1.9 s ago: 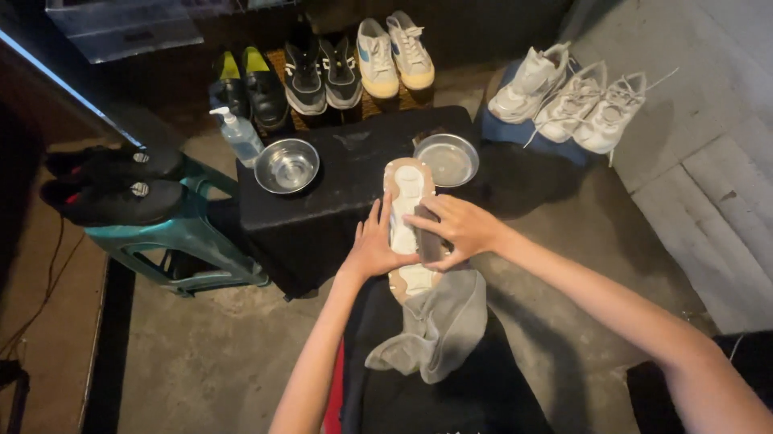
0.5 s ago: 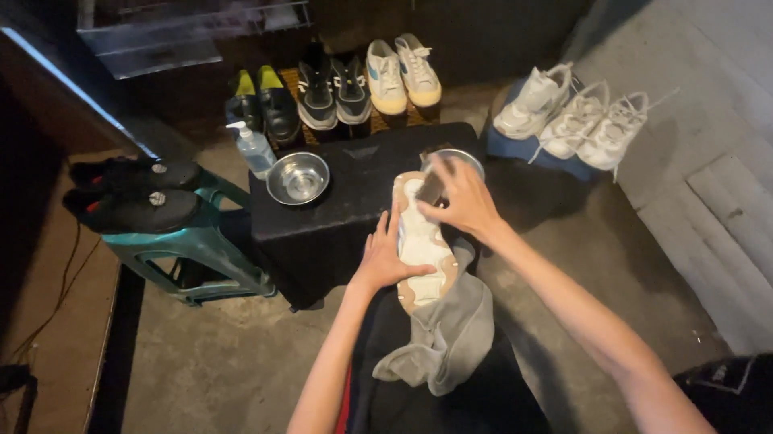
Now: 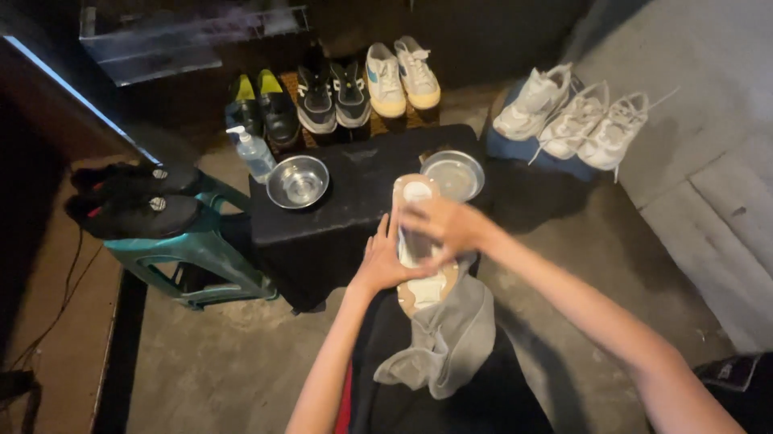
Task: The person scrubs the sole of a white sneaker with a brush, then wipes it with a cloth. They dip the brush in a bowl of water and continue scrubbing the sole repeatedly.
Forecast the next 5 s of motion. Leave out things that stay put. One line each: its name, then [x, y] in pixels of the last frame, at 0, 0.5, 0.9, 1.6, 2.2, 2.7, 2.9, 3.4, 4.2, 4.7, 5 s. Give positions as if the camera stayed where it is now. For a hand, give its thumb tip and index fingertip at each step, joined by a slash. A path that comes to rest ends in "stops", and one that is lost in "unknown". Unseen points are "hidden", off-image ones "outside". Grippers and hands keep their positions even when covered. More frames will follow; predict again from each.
dark scrubbing brush: [417, 236] [413, 235] [416, 238] [428, 205] [431, 207] [416, 237] [417, 211] [415, 178] [402, 188] [407, 177] [407, 175]
right hand: [417, 270]/[395, 218] [402, 267]/[391, 212] [415, 274]/[395, 221] [419, 238]/[420, 184] [420, 236]/[417, 181] [413, 271]/[396, 219] [404, 239]/[407, 188] [401, 198]/[408, 148] [393, 218]/[387, 163] [391, 197]/[404, 152] [392, 195]/[406, 152]

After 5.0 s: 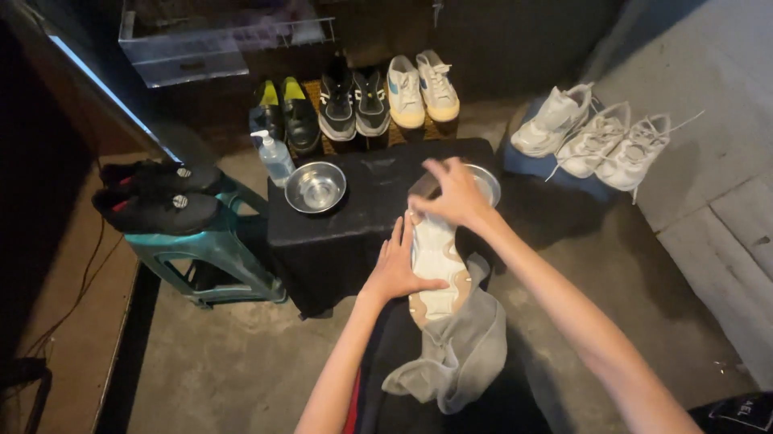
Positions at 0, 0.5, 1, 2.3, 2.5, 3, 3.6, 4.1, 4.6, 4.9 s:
dark scrubbing brush: [425, 186] [432, 209] [447, 175] [432, 180] [425, 181] [449, 191] [451, 213] [447, 224] [454, 236] [452, 210]
left hand: [453, 292]/[410, 213] [450, 251]/[414, 212] [448, 249]/[414, 207] [453, 253]/[418, 207] [454, 254]/[419, 208] [450, 254]/[417, 209] [449, 252]/[417, 207] [448, 255]/[414, 209] [452, 263]/[414, 208] [458, 269]/[416, 208]
right hand: [409, 205]/[425, 163] [416, 230]/[425, 185] [429, 181]/[456, 160] [413, 193]/[432, 164] [406, 195]/[423, 166] [431, 208]/[441, 166] [437, 238]/[441, 183] [442, 256]/[434, 196] [451, 271]/[440, 208] [440, 235]/[438, 186]

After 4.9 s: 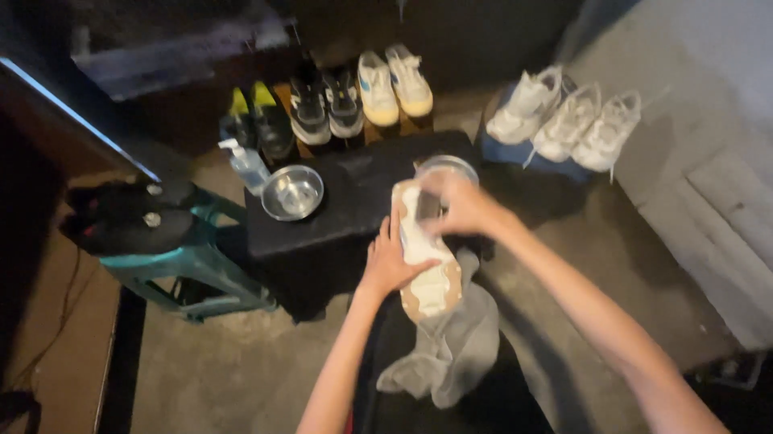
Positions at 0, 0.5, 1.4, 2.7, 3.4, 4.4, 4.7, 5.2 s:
dark scrubbing brush: [429, 205] [417, 218] [443, 202] [444, 232] [438, 241] [440, 200] [425, 209] [440, 187]
right hand: [419, 232]/[413, 183] [411, 246]/[400, 194] [431, 230]/[432, 174] [441, 266]/[423, 212] [433, 276]/[417, 219] [419, 207]/[455, 184] [401, 220]/[437, 194] [419, 190]/[457, 176]

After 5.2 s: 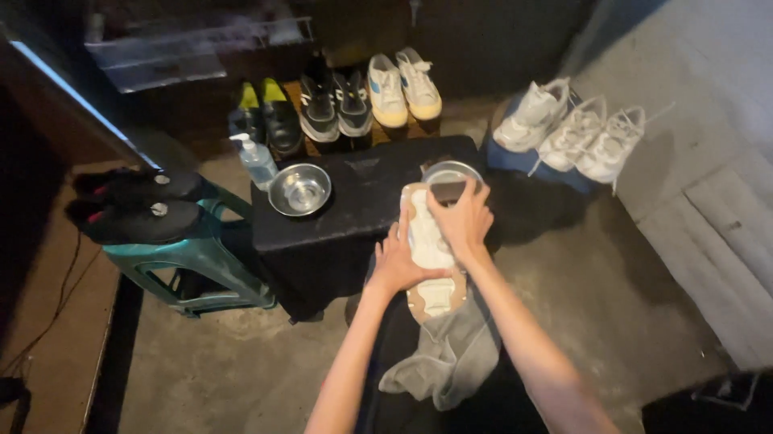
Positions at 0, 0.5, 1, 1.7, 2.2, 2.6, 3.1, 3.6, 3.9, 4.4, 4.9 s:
dark scrubbing brush: [448, 192] [440, 183] [426, 173] [439, 196] [442, 176] [437, 195] [441, 236] [450, 207] [446, 216] [444, 207] [426, 239]
right hand: [428, 193]/[466, 181] [417, 190]/[454, 170] [404, 189]/[434, 165] [418, 215]/[444, 183] [422, 196]/[447, 160] [420, 219]/[432, 175] [434, 267]/[423, 217] [435, 233]/[444, 187] [432, 245]/[434, 192] [431, 235]/[435, 186] [427, 272]/[408, 217]

